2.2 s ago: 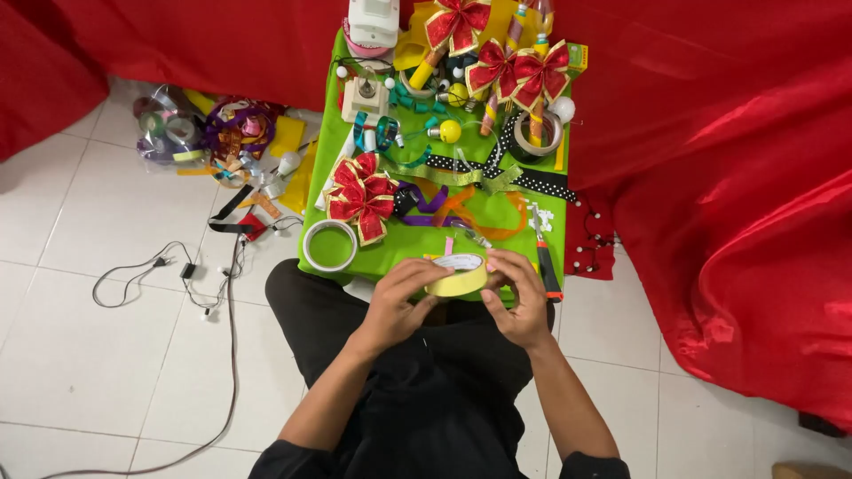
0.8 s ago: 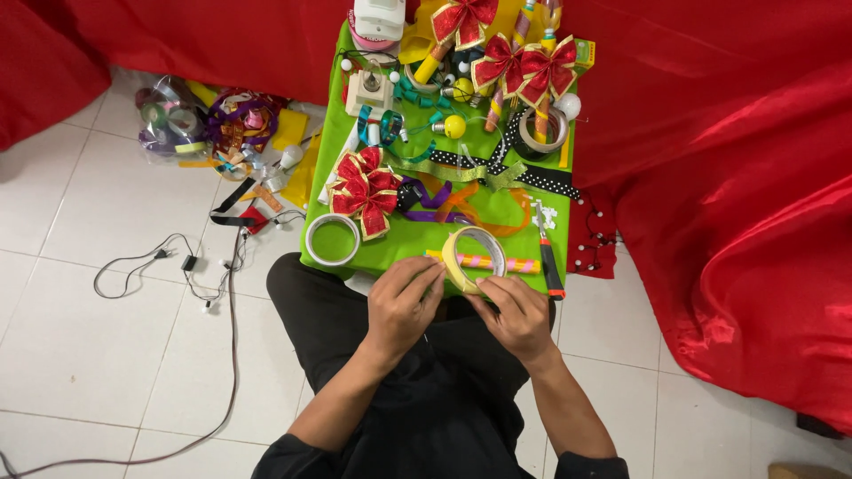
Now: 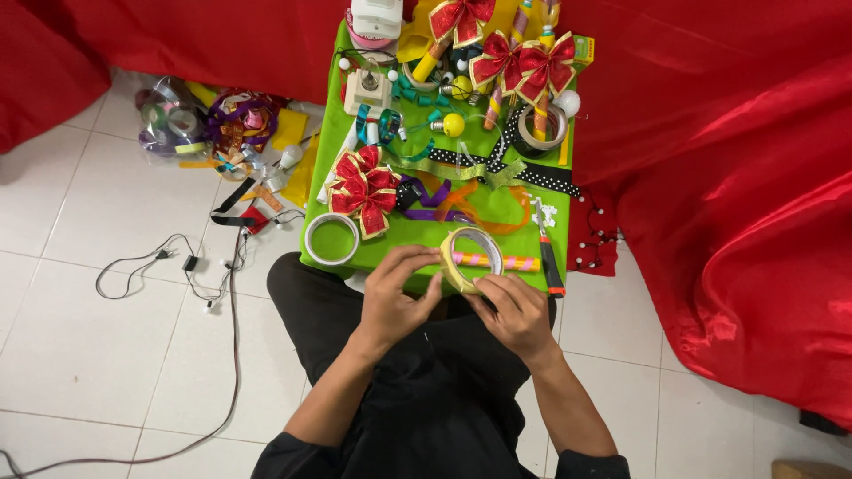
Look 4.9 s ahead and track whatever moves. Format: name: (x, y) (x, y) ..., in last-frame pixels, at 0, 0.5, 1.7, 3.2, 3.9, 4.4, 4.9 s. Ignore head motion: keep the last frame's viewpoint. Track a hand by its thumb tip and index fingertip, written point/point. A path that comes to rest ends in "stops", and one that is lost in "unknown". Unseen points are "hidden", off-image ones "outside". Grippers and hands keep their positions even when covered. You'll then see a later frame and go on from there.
yellow masking tape roll: (471, 261) (468, 264) (471, 299) (433, 244) stops
black and orange utility knife: (550, 259) (550, 259) (550, 259) (492, 295) stops
left hand: (439, 271)/(438, 258) (435, 263)/(436, 263) (456, 322)/(465, 306) (430, 269)/(443, 278) (435, 268)/(441, 275) (435, 276)/(443, 279) (437, 275)/(444, 279)
right hand: (467, 286)/(476, 278) (461, 287)/(468, 281) (500, 305)/(495, 273) (496, 302)/(489, 285) stops

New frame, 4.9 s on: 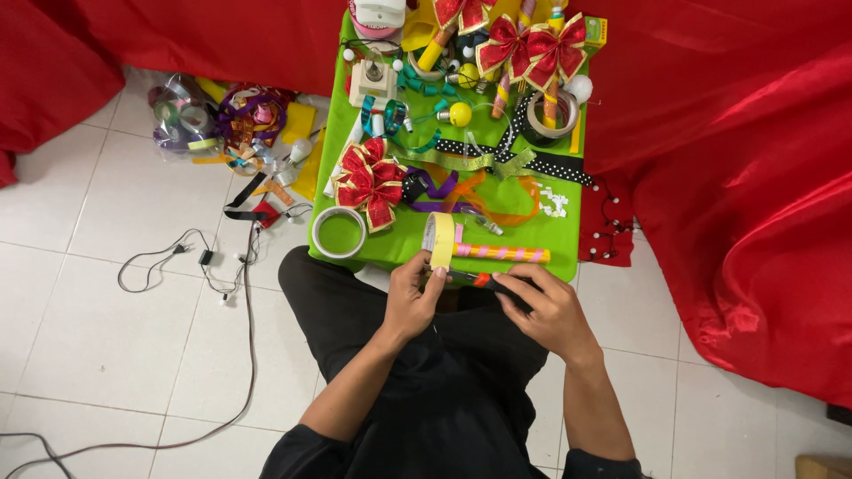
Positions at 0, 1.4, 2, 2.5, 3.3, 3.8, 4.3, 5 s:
yellow masking tape roll: (439, 241) (397, 229) (441, 250) (463, 258) (437, 240) (417, 215) stops
black and orange utility knife: (497, 285) (564, 248) (564, 236) stops
left hand: (442, 268)/(449, 271) (402, 251)/(412, 245) (443, 272)/(451, 266) (465, 282)/(471, 278) (449, 269)/(445, 257) (427, 239)/(430, 220) (449, 235)/(453, 229) (461, 221)/(458, 224)
right hand: (504, 291)/(495, 277) (557, 249)/(572, 233) (554, 234)/(560, 225) (479, 284)/(475, 285) (494, 263)/(497, 265) (488, 257)/(493, 241) (478, 260)/(488, 239) (481, 252)/(494, 234)

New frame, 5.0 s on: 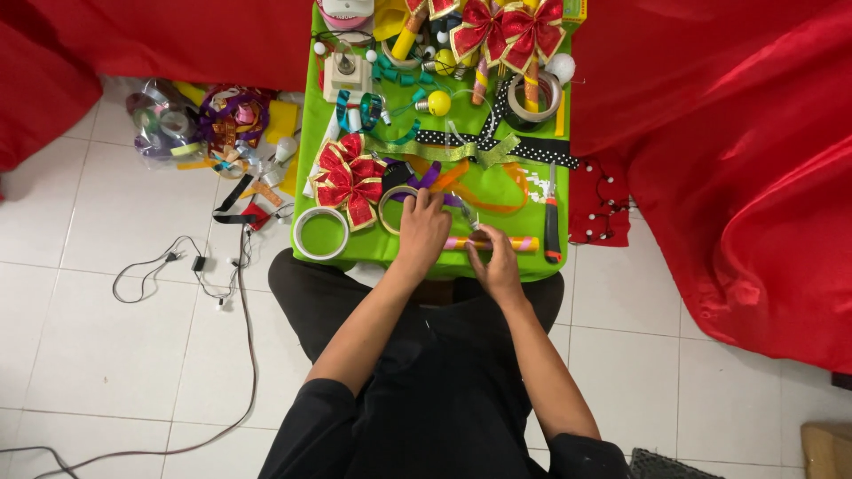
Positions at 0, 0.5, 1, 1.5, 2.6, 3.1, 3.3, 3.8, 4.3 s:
yellow tube with pink spiral ribbon: (479, 243) (478, 243) (477, 243) (479, 245) (490, 244) (479, 227) (432, 205) (399, 225) (393, 248)
left hand: (444, 214)/(441, 217) (443, 215)/(447, 214) (440, 228)/(450, 230) (450, 247)/(453, 238) (446, 255)/(453, 240) (438, 270)/(450, 248) (447, 257)/(446, 232) (441, 274)/(434, 241) (437, 302)/(429, 267)
right hand: (466, 245)/(477, 225) (465, 245)/(477, 226) (465, 245)/(476, 224) (466, 242)/(476, 224) (467, 253)/(468, 231) (453, 252)/(438, 240) (454, 263)/(497, 227) (448, 287)/(497, 239) (464, 304)/(472, 295)

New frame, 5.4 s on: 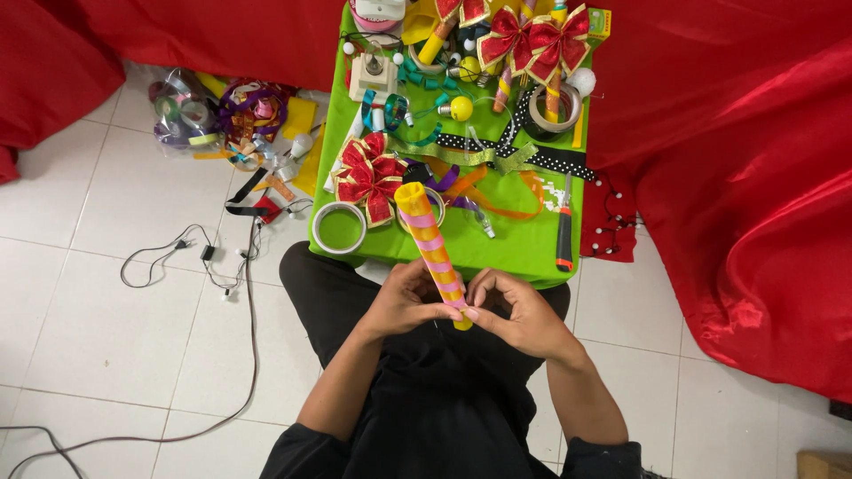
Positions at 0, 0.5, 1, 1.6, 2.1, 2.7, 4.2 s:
yellow tube with pink spiral ribbon: (435, 255) (437, 256) (437, 257) (413, 243) (416, 237) (418, 233) (436, 249)
left hand: (458, 320)/(455, 280) (458, 319)/(456, 280) (460, 318)/(458, 282) (451, 297)/(447, 262) (463, 280)/(451, 249) (465, 269)/(455, 238) (431, 244)/(417, 209)
right hand: (466, 313)/(476, 308) (464, 309)/(475, 306) (466, 307)/(477, 303) (477, 304)/(475, 285) (475, 294)/(474, 277) (465, 293)/(473, 275) (474, 304)/(469, 286)

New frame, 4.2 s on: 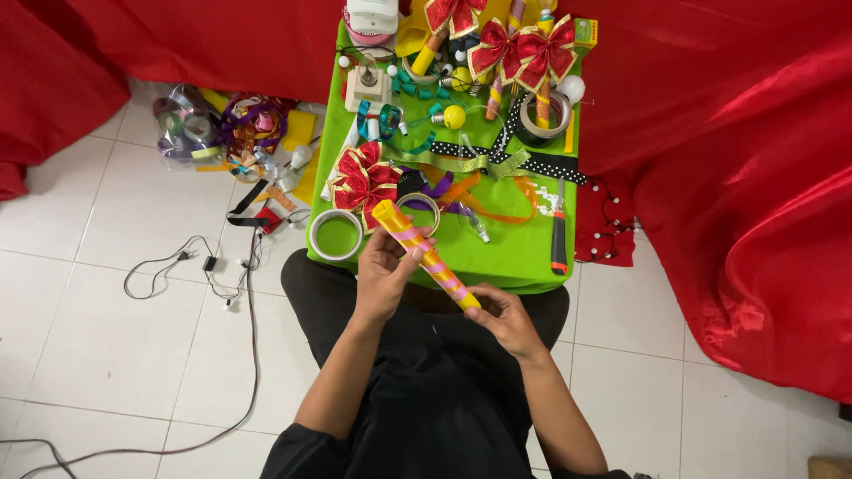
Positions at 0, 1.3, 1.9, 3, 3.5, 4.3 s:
yellow tube with pink spiral ribbon: (427, 257) (437, 254) (439, 251) (437, 240) stops
left hand: (422, 251)/(408, 217) (425, 263)/(426, 215) (448, 270)/(453, 239) (454, 256)/(442, 235) (454, 257)/(443, 236) (450, 262)/(451, 235)
right hand: (467, 311)/(461, 293) (476, 307)/(460, 298) (484, 303)/(463, 298) (460, 280)/(455, 266) (467, 276)/(455, 268) (471, 285)/(454, 274)

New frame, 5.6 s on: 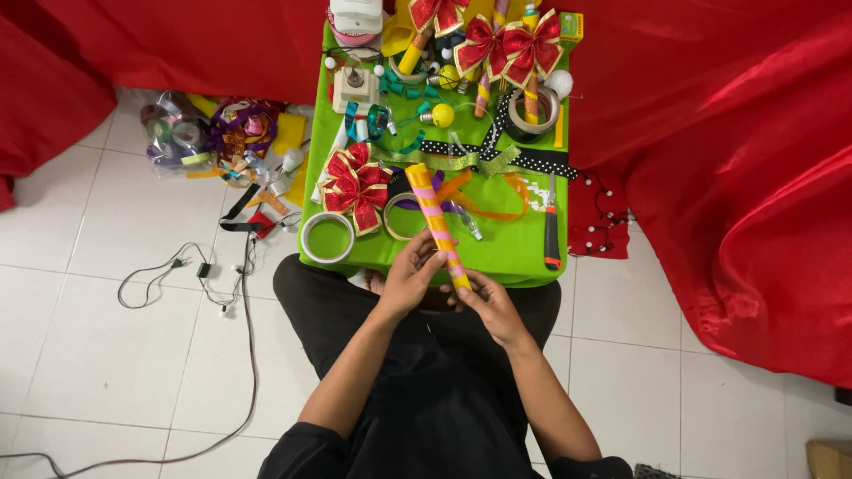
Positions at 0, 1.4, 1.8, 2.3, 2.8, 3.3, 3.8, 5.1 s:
yellow tube with pink spiral ribbon: (438, 228) (498, 186) (465, 210) (442, 231) (448, 227) (448, 228) (466, 260) (438, 274)
clear candle light bulb: (470, 222) (470, 222) (470, 222) (470, 222) (470, 222) (470, 222) (470, 222) (490, 214)
left hand: (445, 254)/(442, 225) (460, 258)/(468, 249) (458, 248)/(453, 212) (456, 246)/(452, 231) (461, 245)/(458, 228) (465, 246)/(459, 226) (496, 294)/(510, 264) (460, 281)/(452, 274)
right hand: (460, 289)/(452, 271) (493, 234)/(494, 223) (482, 258)/(482, 244) (471, 268)/(476, 248) (479, 267)/(479, 252) (478, 272)/(480, 253) (522, 274)/(516, 252) (483, 221)/(499, 182)

